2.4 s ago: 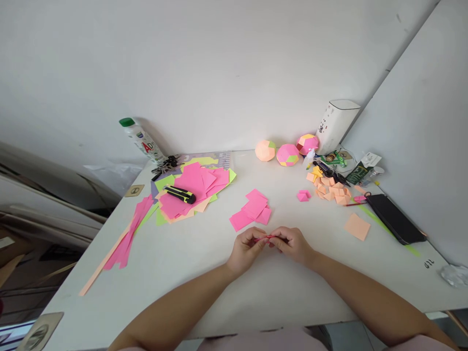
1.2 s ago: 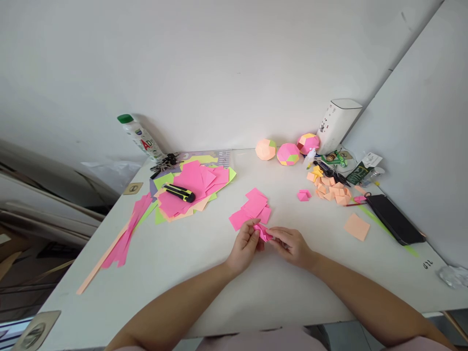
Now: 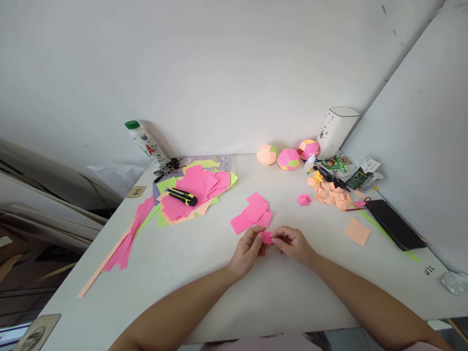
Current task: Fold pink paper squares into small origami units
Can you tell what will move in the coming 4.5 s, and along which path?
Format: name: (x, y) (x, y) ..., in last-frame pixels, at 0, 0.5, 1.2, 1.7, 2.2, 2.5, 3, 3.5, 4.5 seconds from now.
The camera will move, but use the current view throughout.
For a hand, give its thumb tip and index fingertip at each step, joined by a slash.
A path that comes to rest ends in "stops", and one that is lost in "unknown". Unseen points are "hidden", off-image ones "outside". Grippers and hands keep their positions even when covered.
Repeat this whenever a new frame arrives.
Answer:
left hand: (263, 233)/(265, 231) (266, 235)/(265, 230) (268, 238)/(266, 247) (267, 236)/(273, 242) (268, 238)/(275, 242) (268, 239)/(275, 241) (269, 245)/(272, 236) (271, 244)/(269, 248) (268, 239)/(260, 247)
right hand: (273, 239)/(272, 239) (273, 242)/(268, 243) (274, 247)/(267, 249) (271, 243)/(274, 247) (271, 241)/(275, 245) (271, 242)/(275, 247) (270, 243)/(273, 242) (271, 243)/(274, 246) (277, 241)/(278, 244)

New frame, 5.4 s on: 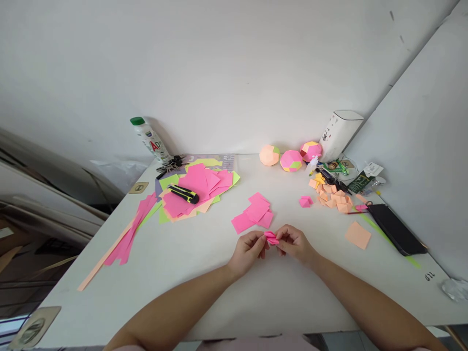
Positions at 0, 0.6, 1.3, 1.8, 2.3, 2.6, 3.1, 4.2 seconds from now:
left hand: (267, 235)/(270, 243) (269, 237)/(269, 238) (269, 238)/(268, 242) (267, 236)/(270, 236) (270, 244)/(273, 235) (272, 243)/(275, 236) (272, 248)/(273, 235) (272, 248)/(274, 236)
right hand: (275, 241)/(278, 241) (276, 242)/(275, 240) (275, 241)/(277, 244) (274, 245)/(270, 249) (273, 243)/(270, 244) (273, 241)/(275, 242) (272, 248)/(271, 247) (274, 250)/(274, 247)

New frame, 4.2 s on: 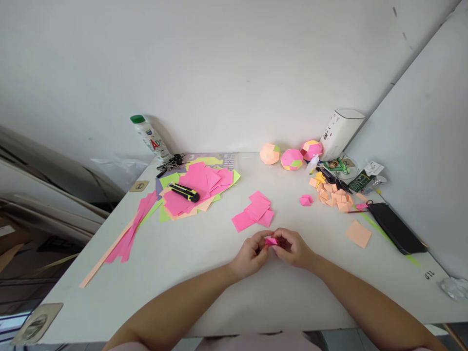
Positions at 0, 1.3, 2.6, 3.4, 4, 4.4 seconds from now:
left hand: (272, 247)/(275, 234) (267, 233)/(270, 240) (271, 242)/(274, 230) (273, 249)/(275, 234) (273, 249)/(274, 234) (268, 247)/(271, 232)
right hand: (274, 248)/(275, 245) (275, 245)/(271, 246) (275, 237)/(278, 235) (274, 249)/(278, 251) (273, 247)/(277, 247) (274, 244)/(277, 249)

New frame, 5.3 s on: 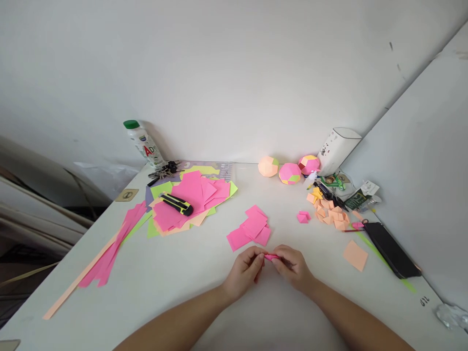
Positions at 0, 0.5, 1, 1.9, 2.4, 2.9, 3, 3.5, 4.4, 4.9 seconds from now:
folded pink origami unit: (271, 256) (269, 257) (287, 234) (301, 224) stops
pink paper square: (262, 235) (262, 235) (262, 235) (262, 235) (260, 235) (269, 234) (275, 250) (270, 255) (272, 261) (272, 263)
left hand: (265, 254)/(267, 259) (264, 254)/(264, 260) (266, 259)/(268, 263) (269, 274)/(278, 279) (269, 274)/(278, 279) (260, 257)/(273, 254) (259, 257)/(274, 251) (270, 261)/(276, 262) (273, 268)/(276, 267) (270, 264)/(274, 268)
right hand: (274, 260)/(269, 262) (273, 256)/(272, 262) (293, 235)/(290, 237) (290, 235)/(281, 231) (264, 236)/(258, 239) (276, 237)/(278, 245) (278, 249)/(276, 256) (274, 267)/(270, 269) (275, 266)/(275, 272) (274, 264)/(271, 265)

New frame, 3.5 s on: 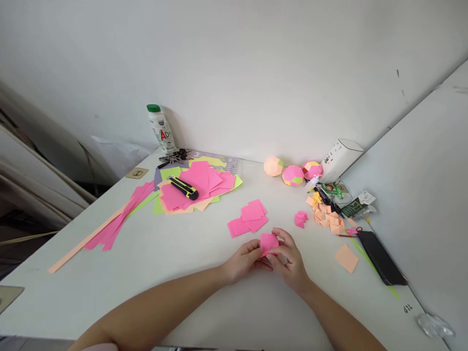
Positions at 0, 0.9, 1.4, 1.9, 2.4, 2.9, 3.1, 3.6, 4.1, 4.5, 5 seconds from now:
pink paper square: (268, 244) (269, 250) stops
left hand: (268, 247)/(273, 250) (270, 254)/(272, 255) (268, 251)/(270, 256) (270, 252)/(269, 261) (268, 251)/(270, 258) stops
right hand: (271, 255)/(267, 256) (271, 254)/(271, 260) (271, 252)/(267, 253) (272, 251)/(270, 256) (275, 247)/(272, 241) (273, 248)/(274, 258) stops

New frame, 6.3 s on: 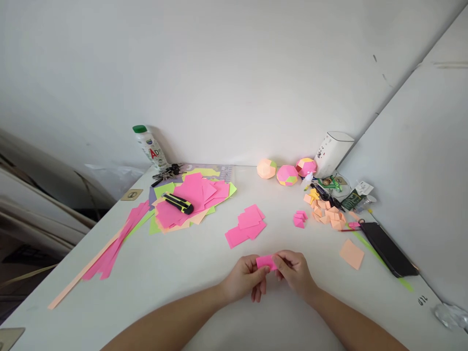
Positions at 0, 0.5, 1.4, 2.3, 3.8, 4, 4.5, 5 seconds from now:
left hand: (271, 265)/(271, 277) (273, 271)/(273, 280) (269, 279)/(263, 282) (270, 272)/(264, 276) (260, 252)/(260, 254) (261, 253)/(260, 254) (262, 256)/(261, 254) (266, 261)/(263, 255)
right hand: (274, 256)/(275, 270) (273, 258)/(276, 273) (273, 278)/(276, 279) (268, 269)/(271, 276) (269, 258)/(268, 266) (269, 257)/(268, 265) (271, 257)/(267, 262) (274, 264)/(265, 260)

